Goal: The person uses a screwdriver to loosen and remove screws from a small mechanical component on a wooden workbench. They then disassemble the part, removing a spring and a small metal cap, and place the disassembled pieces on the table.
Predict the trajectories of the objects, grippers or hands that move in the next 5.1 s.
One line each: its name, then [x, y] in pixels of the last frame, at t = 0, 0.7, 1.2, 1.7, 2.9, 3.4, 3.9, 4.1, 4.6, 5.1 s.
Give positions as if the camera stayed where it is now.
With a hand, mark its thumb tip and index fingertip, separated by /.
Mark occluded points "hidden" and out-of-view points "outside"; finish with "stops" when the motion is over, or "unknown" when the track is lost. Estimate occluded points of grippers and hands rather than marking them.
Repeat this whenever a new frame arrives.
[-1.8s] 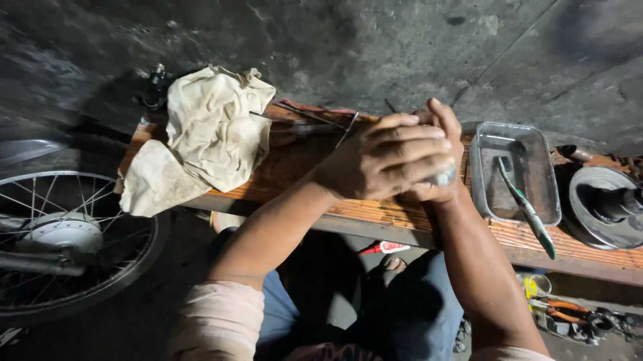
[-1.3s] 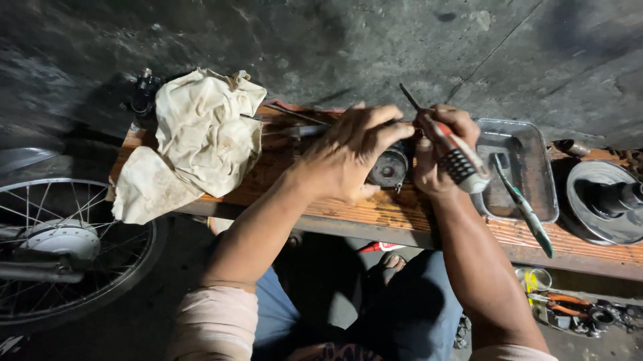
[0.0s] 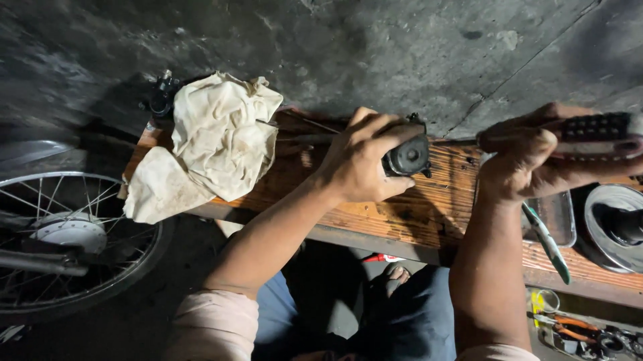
screwdriver with stars-and-stripes handle: [563, 138] [535, 158] [537, 152] [543, 144] [489, 141] [493, 154] [490, 128] [482, 129] [471, 137] [462, 154]
small carburetor with round metal cap: [407, 153] [401, 144] [401, 142] [400, 143] [396, 140] stops
left hand: [410, 181]/[417, 131] [414, 170]/[415, 118] [408, 167]/[415, 116] [410, 169]/[414, 119] [409, 169]/[414, 119] [408, 171]/[414, 121] [403, 171]/[412, 122] stops
right hand: [574, 151]/[631, 157] [520, 165]/[638, 157] [533, 156]/[614, 150] [536, 148]/[631, 156] [547, 149]/[539, 121] [542, 158]/[514, 129] [568, 113]/[525, 98] [516, 122]/[509, 74] [485, 148]/[510, 99] [511, 147]/[493, 143]

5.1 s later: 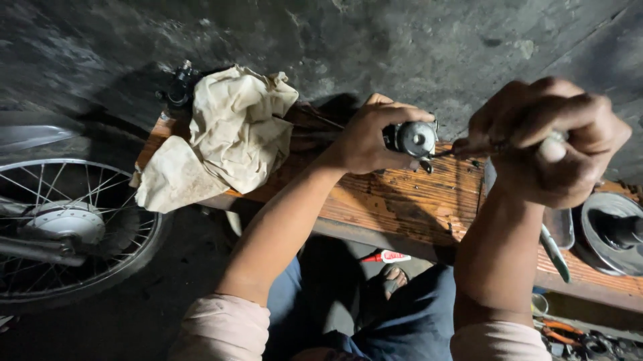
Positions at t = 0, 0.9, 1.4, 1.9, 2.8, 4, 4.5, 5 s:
screwdriver with stars-and-stripes handle: [492, 147] [517, 126] [504, 131] [514, 134] [514, 130] [514, 121] [514, 123] [513, 117]
left hand: [420, 167]/[431, 121] [420, 159]/[432, 117] [419, 159]/[432, 118] [419, 160]/[432, 118] [419, 160]/[432, 117] [420, 159]/[425, 97] [417, 159]/[425, 101] [418, 159]/[424, 103]
right hand: [542, 141]/[523, 138] [531, 147]/[564, 81] [503, 153]/[551, 100] [514, 155]/[568, 100] [527, 157]/[578, 112] [555, 144]/[586, 92] [524, 146]/[578, 94] [514, 147]/[581, 81]

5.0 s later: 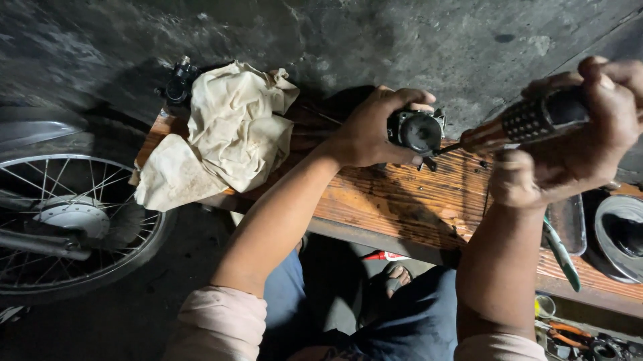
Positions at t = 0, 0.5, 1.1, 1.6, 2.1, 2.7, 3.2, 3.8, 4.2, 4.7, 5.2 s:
screwdriver with stars-and-stripes handle: [522, 122] [524, 119] [522, 128] [522, 131] [523, 130] [535, 132] [531, 144] [540, 140] [544, 146] [547, 133] [540, 128]
small carburetor with round metal cap: [417, 131] [418, 132] [418, 132] [418, 132] [418, 133] [422, 149] [407, 137] [406, 135] [405, 139] [402, 134] [404, 133]
left hand: [421, 161]/[430, 103] [420, 162]/[430, 105] [421, 163]/[431, 106] [422, 163]/[430, 107] [422, 163]/[431, 106] [426, 174]/[430, 123] [414, 157]/[414, 115] [413, 158]/[416, 111] stops
right hand: [523, 155]/[599, 85] [510, 142]/[603, 86] [530, 143]/[614, 96] [530, 144]/[601, 107] [550, 163]/[612, 107] [573, 156]/[626, 97] [588, 151]/[603, 115] [601, 145]/[601, 111] [603, 151]/[608, 118] [600, 142]/[619, 104] [592, 134]/[642, 88]

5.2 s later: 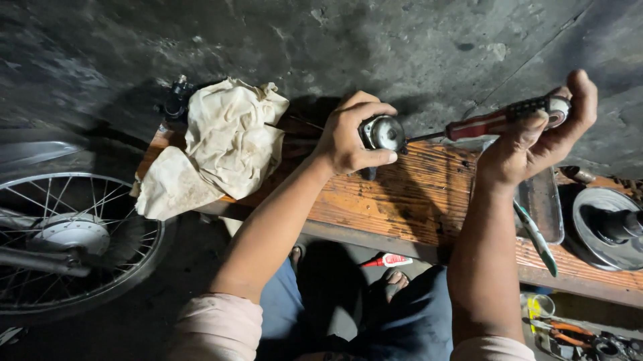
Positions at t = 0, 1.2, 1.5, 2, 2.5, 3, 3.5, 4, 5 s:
right hand: [539, 124]/[577, 82] [550, 118]/[571, 98] [547, 126]/[572, 93] [538, 126]/[577, 93] [528, 125]/[577, 86] [524, 131]/[577, 88] [524, 130]/[581, 90] [521, 126]/[580, 86] [509, 121]/[579, 85]

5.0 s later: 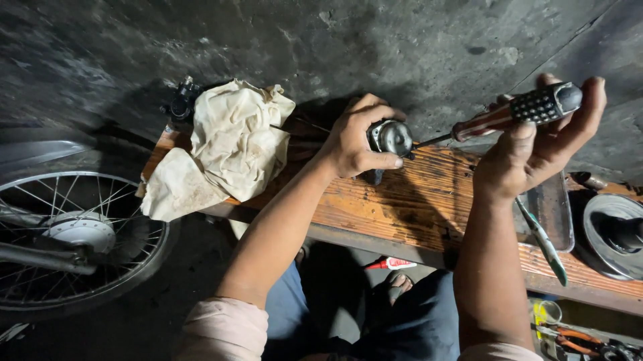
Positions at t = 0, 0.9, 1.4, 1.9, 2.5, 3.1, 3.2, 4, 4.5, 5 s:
screwdriver with stars-and-stripes handle: [507, 115] [508, 116] [510, 115] [509, 122] [509, 118] [509, 121] [508, 121] [509, 122] [510, 121] [512, 127]
right hand: [523, 125]/[597, 89] [529, 125]/[604, 90] [538, 127]/[601, 86] [534, 134]/[599, 95] [532, 129]/[597, 95] [533, 131]/[597, 94] [528, 131]/[597, 99] [532, 133]/[597, 87] [536, 136]/[601, 93] [534, 135]/[603, 104]

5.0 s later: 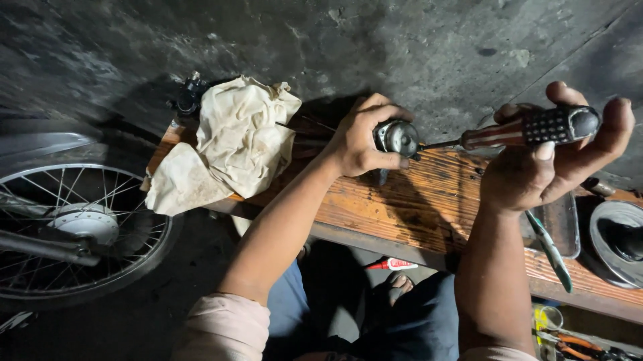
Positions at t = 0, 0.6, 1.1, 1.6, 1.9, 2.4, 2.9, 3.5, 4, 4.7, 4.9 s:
screwdriver with stars-and-stripes handle: [522, 131] [535, 130] [509, 114] [492, 114] [506, 116] [493, 143] [490, 140] [479, 132] [463, 130] [474, 112] [471, 111]
small dark screw: [420, 147] [425, 154] [419, 163] [414, 171] stops
left hand: [403, 165]/[410, 122] [403, 165]/[409, 123] [404, 166]/[409, 121] [404, 166]/[409, 124] [405, 166]/[409, 123] [417, 171]/[415, 124] [415, 172]/[414, 125] [414, 164]/[412, 125] stops
right hand: [545, 139]/[618, 110] [549, 139]/[636, 107] [508, 110]/[566, 78] [477, 107]/[520, 75] [501, 113]/[564, 78] [497, 147]/[579, 138] [500, 147]/[574, 130] [544, 129]/[542, 114] [522, 126]/[519, 111] [544, 114]/[502, 83] [527, 110]/[543, 56]

